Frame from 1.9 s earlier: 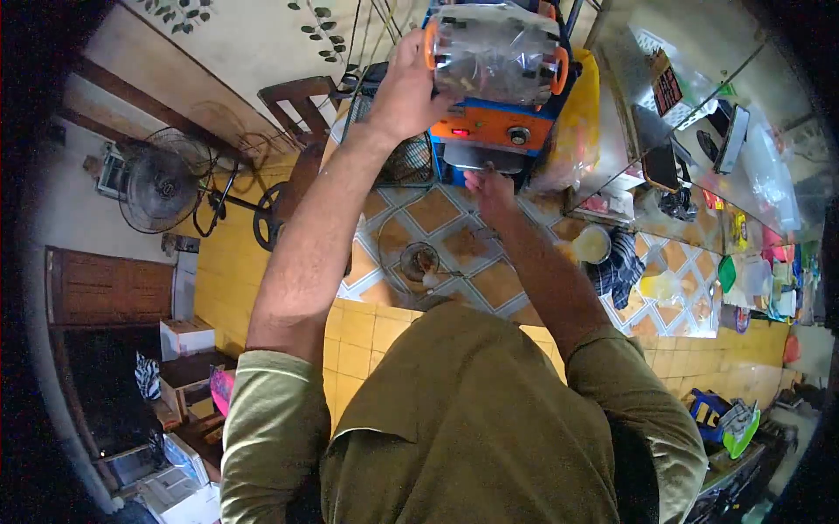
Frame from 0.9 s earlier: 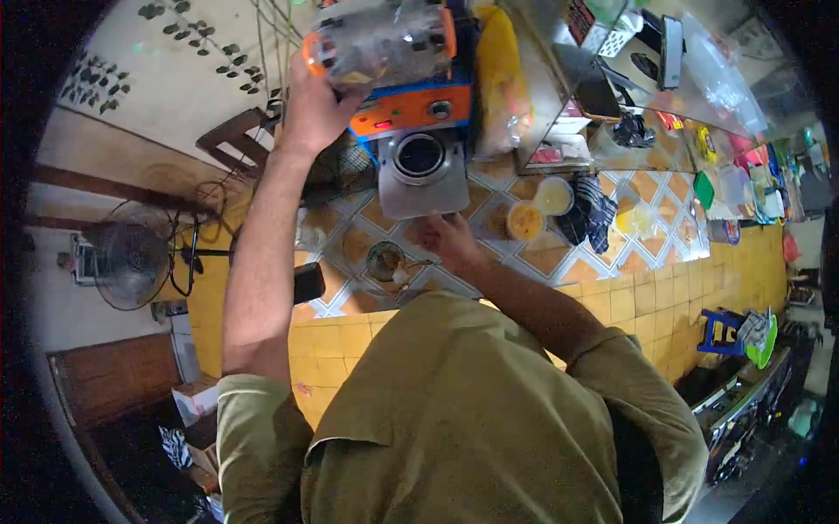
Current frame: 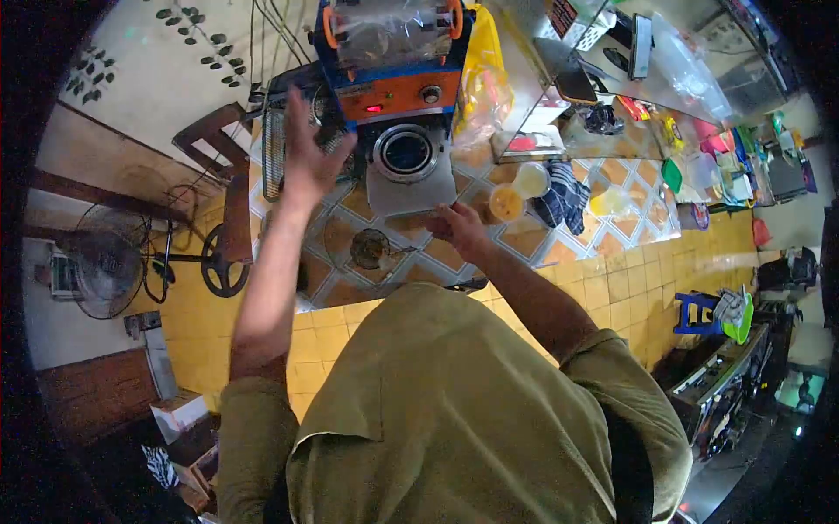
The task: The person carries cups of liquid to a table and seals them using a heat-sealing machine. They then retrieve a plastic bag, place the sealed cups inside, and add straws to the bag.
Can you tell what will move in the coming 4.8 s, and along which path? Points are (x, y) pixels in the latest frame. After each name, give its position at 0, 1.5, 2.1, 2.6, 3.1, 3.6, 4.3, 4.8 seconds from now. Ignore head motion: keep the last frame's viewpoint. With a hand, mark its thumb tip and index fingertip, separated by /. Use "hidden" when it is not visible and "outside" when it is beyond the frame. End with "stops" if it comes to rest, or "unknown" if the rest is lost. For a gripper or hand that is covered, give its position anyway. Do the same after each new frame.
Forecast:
metal sliding cup tray: (409, 170) (409, 170) (409, 170) (410, 167) (403, 136) stops
cup of orange drink: (506, 202) hidden (404, 153) (402, 148) hidden hidden hidden hidden
left hand: (358, 135)/(298, 86) (349, 298)/(321, 278) (345, 296)/(320, 274) (334, 89)/(274, 35) (357, 81)/(311, 20) (354, 75)/(310, 24) (331, 73)/(319, 22) (328, 72)/(314, 29)
right hand: (441, 201)/(435, 205) (385, 158)/(381, 125) (407, 164)/(411, 137) (420, 197)/(414, 198) (412, 139)/(403, 142) (410, 130)/(403, 134) outside outside

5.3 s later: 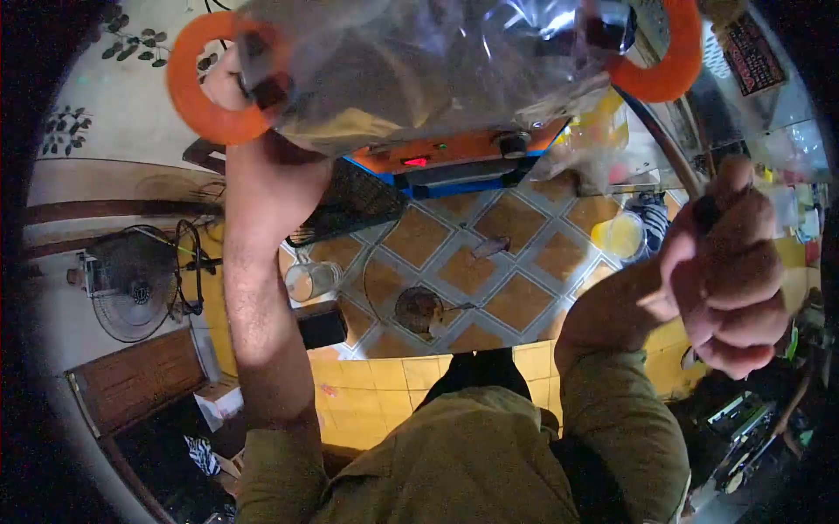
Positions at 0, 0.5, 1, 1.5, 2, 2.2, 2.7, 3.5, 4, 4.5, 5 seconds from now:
metal sliding cup tray: (465, 174) (465, 174) (465, 174) (465, 174) (465, 174) (465, 174) (465, 174) (463, 167) (472, 226) (461, 239) (461, 239)
metal sealer lever with black grip: (682, 170) (669, 184) (669, 181) (668, 181) (660, 166) (676, 154) hidden hidden hidden hidden hidden
left hand: (322, 132)/(306, 84) (316, 135)/(321, 124) (305, 139)/(300, 142) (304, 141)/(294, 160) (317, 154)/(312, 130) (316, 153)/(292, 82) (310, 126)/(264, 55) (336, 107)/(261, 44) (327, 135)/(267, 77) (409, 200)/(442, 200) (414, 217)/(440, 204)
right hand: (761, 364)/(724, 324) (745, 248)/(724, 281) (707, 186)/(706, 261) (708, 182)/(705, 251) (730, 343)/(692, 319) (753, 355)/(705, 323) unknown

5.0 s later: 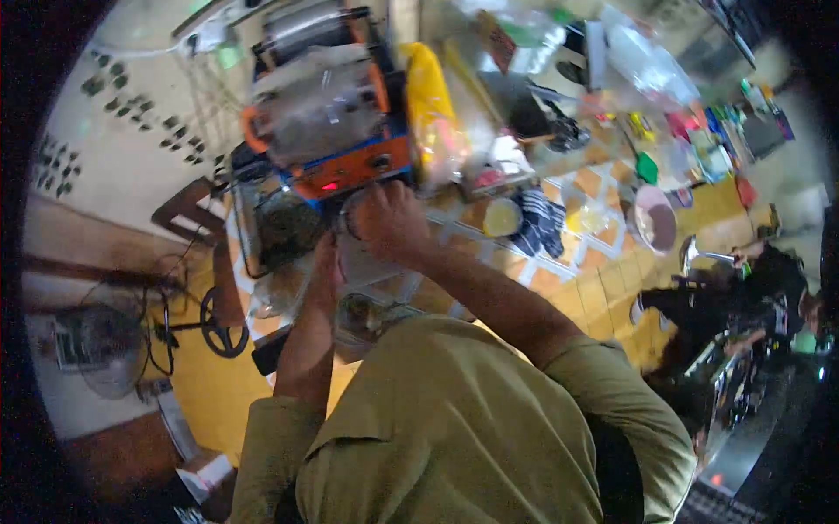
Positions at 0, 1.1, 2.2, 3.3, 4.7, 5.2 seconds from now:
cup of pale yellow drink: (501, 217) (501, 217) (463, 231) (355, 222) hidden hidden
left hand: (336, 224)/(353, 217) (311, 274)/(337, 263) (293, 387)/(318, 375) (308, 404)/(328, 395) unknown
right hand: (364, 228)/(372, 183) (510, 286)/(532, 244) (463, 237)/(463, 183) (351, 233)/(350, 187) unknown

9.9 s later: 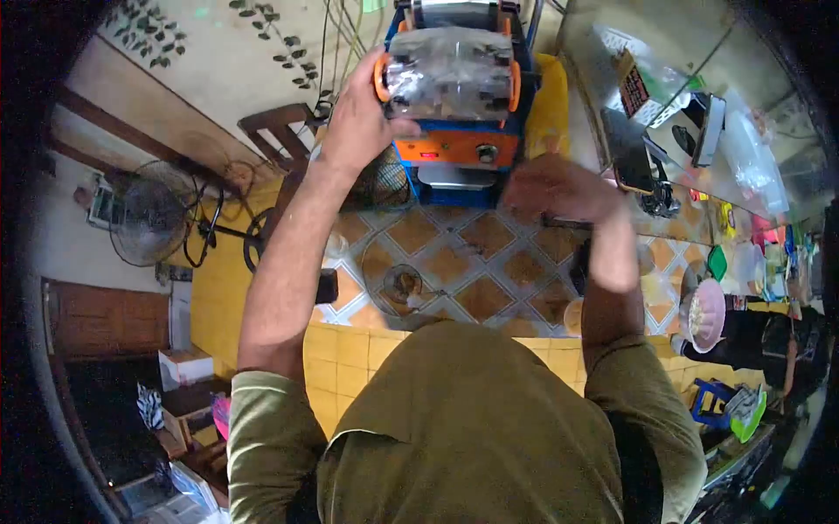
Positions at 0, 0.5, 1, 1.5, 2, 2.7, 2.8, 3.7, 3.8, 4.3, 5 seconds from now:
metal sealer lever with black grip: (535, 22) (535, 22) (555, 13) (605, 183) (587, 163) (556, 156) (555, 154) (555, 152) (555, 151) (561, 131) outside
left hand: (416, 121)/(379, 49) (421, 130)/(369, 41) (416, 122)/(399, 60) (393, 163)/(382, 139) (420, 107)/(419, 95) (442, 123)/(420, 64) (438, 119)/(418, 60) (440, 120)/(420, 65) (436, 120)/(422, 65) (440, 120)/(414, 64) (429, 123)/(402, 54)
right hand: (516, 199)/(518, 202) outside outside (629, 160)/(626, 190) (593, 196)/(597, 204) (597, 225)/(577, 224) (596, 224)/(576, 223) (593, 229)/(573, 221) (594, 230)/(574, 222) (613, 204)/(587, 211) outside

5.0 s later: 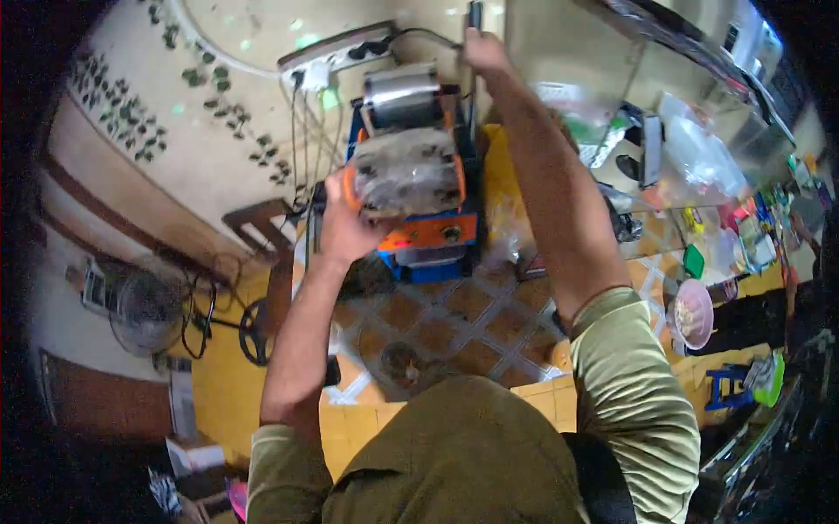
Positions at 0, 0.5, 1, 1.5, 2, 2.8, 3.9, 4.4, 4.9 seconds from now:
metal sliding cup tray: (431, 255) (428, 256) (434, 286) (430, 299) (430, 299) (430, 299) (442, 253) stops
cup of pale yellow drink: hidden hidden (431, 274) (431, 274) (464, 288) (518, 311) (545, 317) (550, 316) (514, 324)
cup of bright yellow drink: (625, 310) (625, 310) (625, 310) (625, 310) (625, 310) (625, 310) (625, 310) (621, 306) (558, 303)
metal sealer lever with black grip: (473, 52) (475, 72) stops
left hand: (393, 217)/(360, 159) (395, 218)/(356, 154) (384, 236)/(335, 166) (392, 289)/(413, 304) (400, 271)/(427, 273) (382, 306)/(405, 309) (445, 267)/(427, 252) (546, 329)/(549, 291) (513, 336)/(506, 300)
right hand: (465, 28)/(465, 46) (429, 260)/(425, 262) (451, 313)/(443, 320) (462, 331)/(471, 331) (421, 295)/(429, 252) (512, 319)/(519, 282) (589, 353)/(592, 339) (628, 315)/(631, 284) (570, 312)/(564, 278)

